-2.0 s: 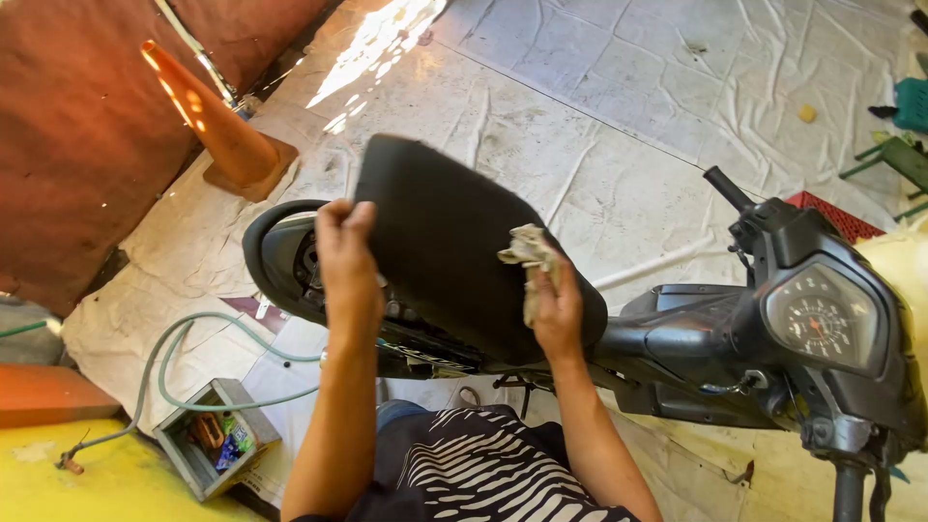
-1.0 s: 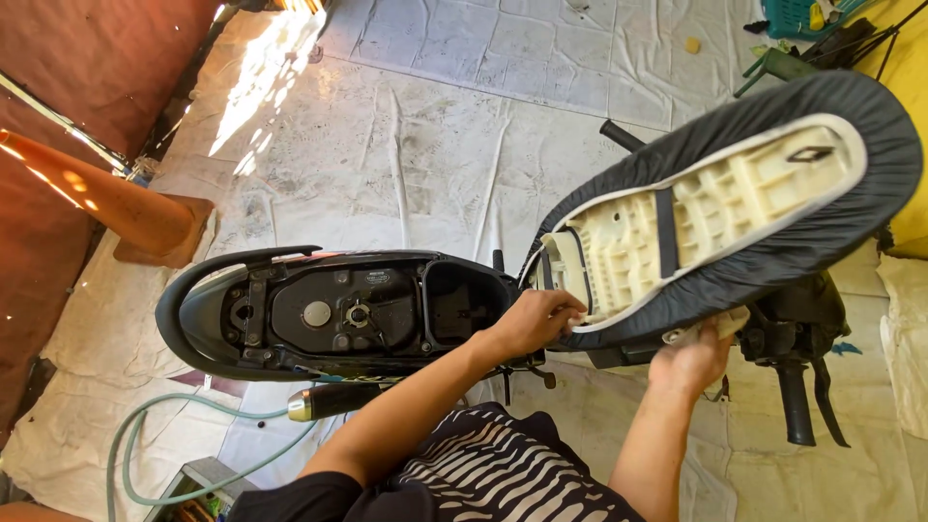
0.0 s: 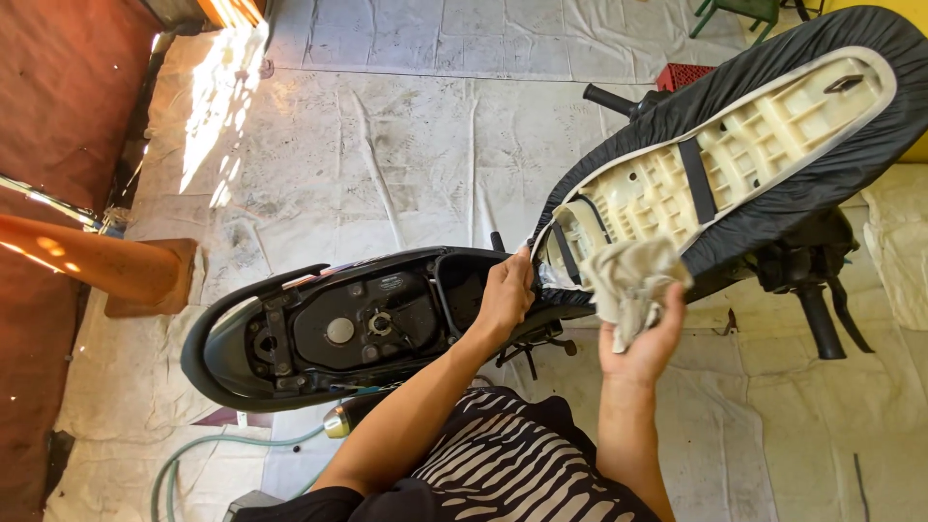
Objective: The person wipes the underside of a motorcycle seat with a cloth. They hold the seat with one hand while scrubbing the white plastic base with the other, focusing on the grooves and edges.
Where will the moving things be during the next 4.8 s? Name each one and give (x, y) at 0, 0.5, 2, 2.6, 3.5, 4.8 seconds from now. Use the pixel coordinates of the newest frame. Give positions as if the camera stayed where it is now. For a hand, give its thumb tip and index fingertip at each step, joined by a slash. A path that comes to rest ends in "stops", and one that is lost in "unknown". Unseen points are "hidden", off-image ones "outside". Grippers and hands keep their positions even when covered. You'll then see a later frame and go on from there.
black motorcycle seat with white plastic base: (732, 162) (732, 162) (685, 165) (689, 168) (682, 175) (685, 178)
beige cleaning cloth: (634, 284) (501, 303) (555, 204) (578, 189) (504, 216) (529, 198)
left hand: (519, 248)/(526, 287) (484, 268)/(506, 287) (567, 221)/(572, 189) (572, 208)/(579, 161) (507, 213)/(503, 220) (530, 223)/(542, 198)
right hand: (688, 276)/(666, 265) (519, 303)/(528, 283) (646, 204)/(737, 197) (675, 228)/(735, 225) (681, 221)/(735, 222) (685, 222)/(736, 221)

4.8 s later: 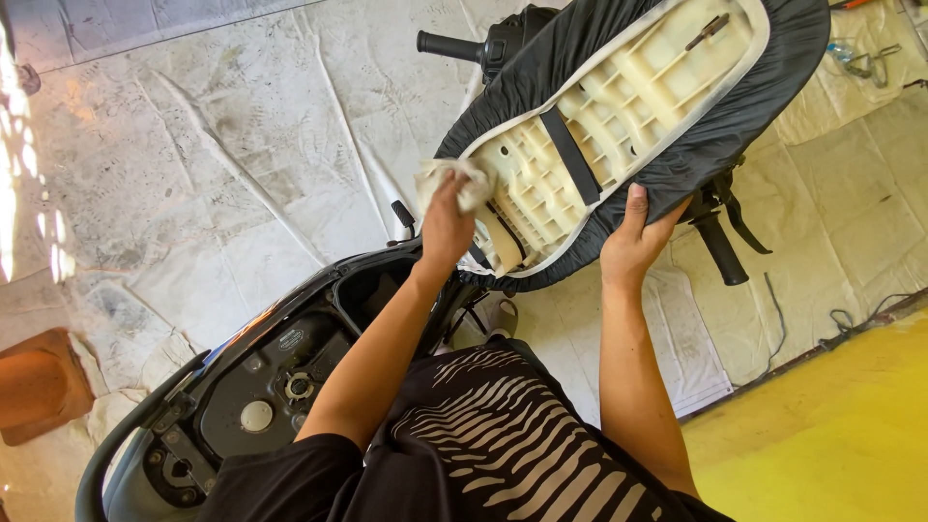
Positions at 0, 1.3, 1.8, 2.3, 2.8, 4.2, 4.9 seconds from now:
beige cleaning cloth: (454, 181) (476, 180) (470, 204) (502, 161) (477, 173) (513, 157) (515, 152)
left hand: (465, 211)/(468, 176) (489, 202)/(485, 153) (493, 221)/(506, 206) (523, 169)/(509, 145) (451, 154)/(457, 149) (517, 190)/(512, 133) (523, 164)/(511, 140)

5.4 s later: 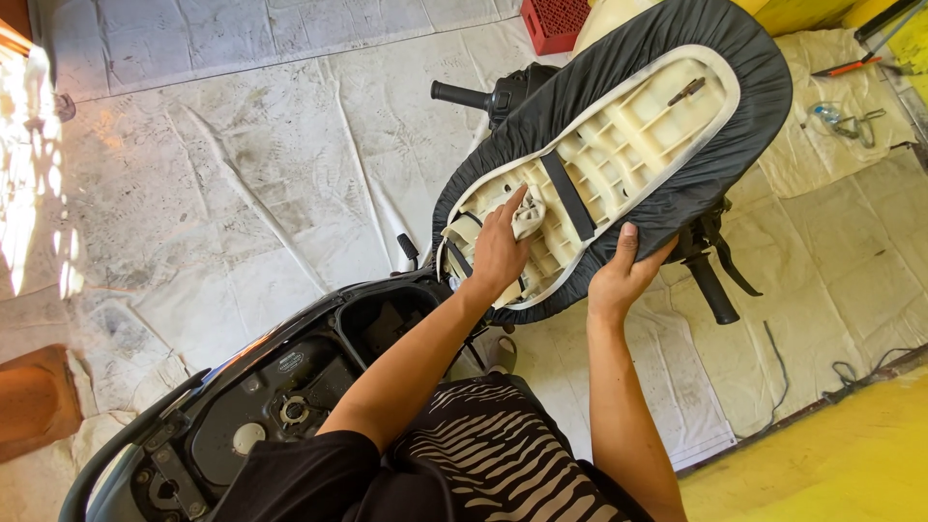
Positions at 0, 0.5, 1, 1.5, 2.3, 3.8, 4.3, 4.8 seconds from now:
beige cleaning cloth: (526, 212) (510, 205) (490, 183) (541, 228) (524, 202) (519, 178) (521, 191) (532, 184)
left hand: (526, 235)/(525, 186) (530, 204)/(526, 194) (508, 174)/(501, 176) (553, 240)/(556, 218) (527, 218)/(522, 171) (525, 199)/(526, 173) (535, 221)/(539, 184) (536, 196)/(540, 170)

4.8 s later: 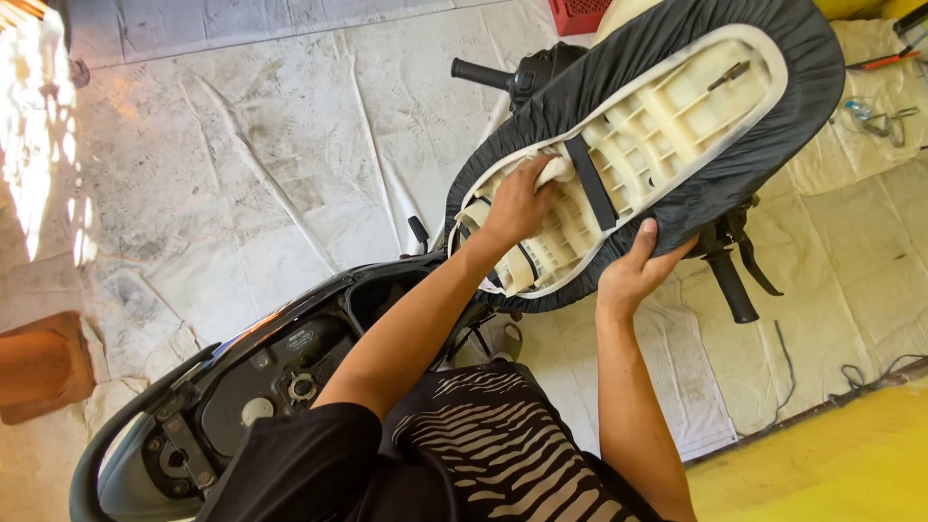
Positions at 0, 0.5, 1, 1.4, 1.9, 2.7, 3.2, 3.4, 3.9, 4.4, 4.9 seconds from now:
beige cleaning cloth: (551, 171) (558, 200) (545, 205) (561, 190) (564, 191) (531, 229) (465, 234) (420, 226) (484, 257) (480, 249) (486, 279)
left hand: (555, 184)/(560, 157) (561, 209)/(569, 182) (564, 223)/(556, 204) (566, 199)/(556, 188) (563, 205)/(566, 184) (549, 254)/(560, 235) (439, 220)/(437, 224) (389, 195)/(392, 197) (503, 261)/(494, 252) (479, 217)/(476, 230) (508, 263)/(494, 263)

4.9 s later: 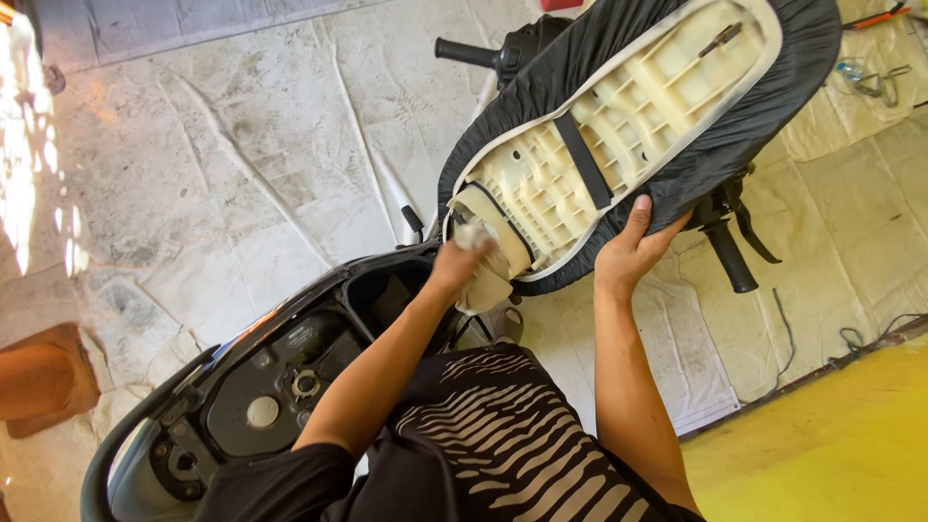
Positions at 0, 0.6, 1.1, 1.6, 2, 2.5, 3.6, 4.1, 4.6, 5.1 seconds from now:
beige cleaning cloth: (481, 264) (472, 246) (485, 268) (473, 258) (488, 256) (461, 250) (444, 292) (444, 310) (430, 316) (423, 276)
left hand: (503, 247)/(489, 248) (517, 250)/(509, 228) (520, 281)/(522, 265) (470, 240)/(465, 240) (509, 258)/(506, 267) (440, 233)/(440, 235) (454, 271)/(446, 280) (446, 291)/(440, 292) (389, 302)/(387, 282) (302, 253)/(307, 248)
right hand: (641, 189)/(689, 184) (644, 195)/(689, 191) (643, 200)/(686, 194) (643, 197)/(683, 190) (646, 199)/(688, 193) (644, 198)/(689, 191) (607, 248)/(650, 238) (442, 285)/(448, 283) (464, 274)/(465, 281) (515, 235)/(504, 224)

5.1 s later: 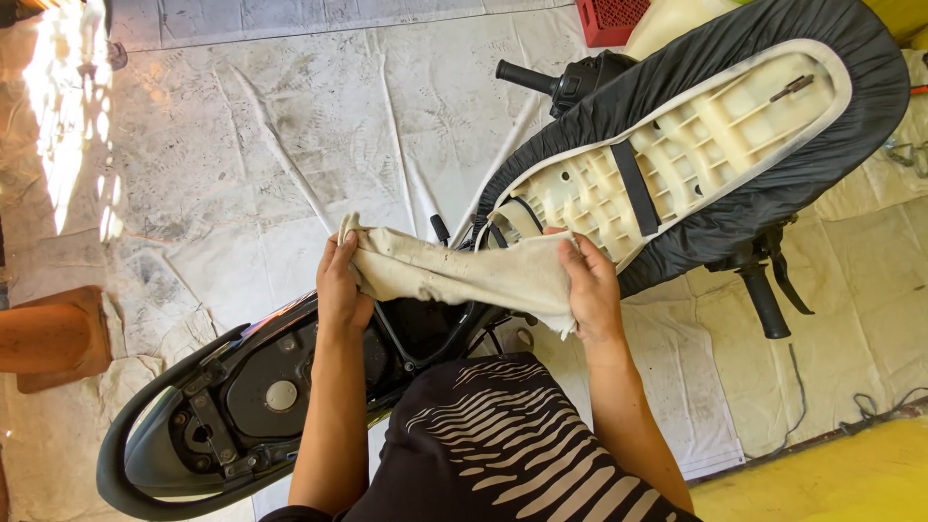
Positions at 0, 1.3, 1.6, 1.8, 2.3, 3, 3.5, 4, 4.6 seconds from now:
beige cleaning cloth: (464, 273) (433, 282) (450, 280) (502, 275) (480, 253) (459, 269) (486, 247) (469, 327) (451, 277)
left hand: (348, 237)/(353, 233) (369, 234)/(419, 238) (379, 236)/(431, 244) (389, 252)/(459, 276) (388, 235)/(362, 204) (391, 248)/(388, 255) (478, 273)/(480, 244) (459, 318)/(481, 305) (435, 260)/(452, 256)
right hand: (563, 241)/(551, 230) (483, 294)/(499, 238) (502, 273)/(487, 262) (543, 252)/(534, 240) (549, 247)/(549, 247) (538, 267)/(545, 258) (480, 274)/(472, 255) (469, 332)/(476, 260) (443, 329)/(436, 308)

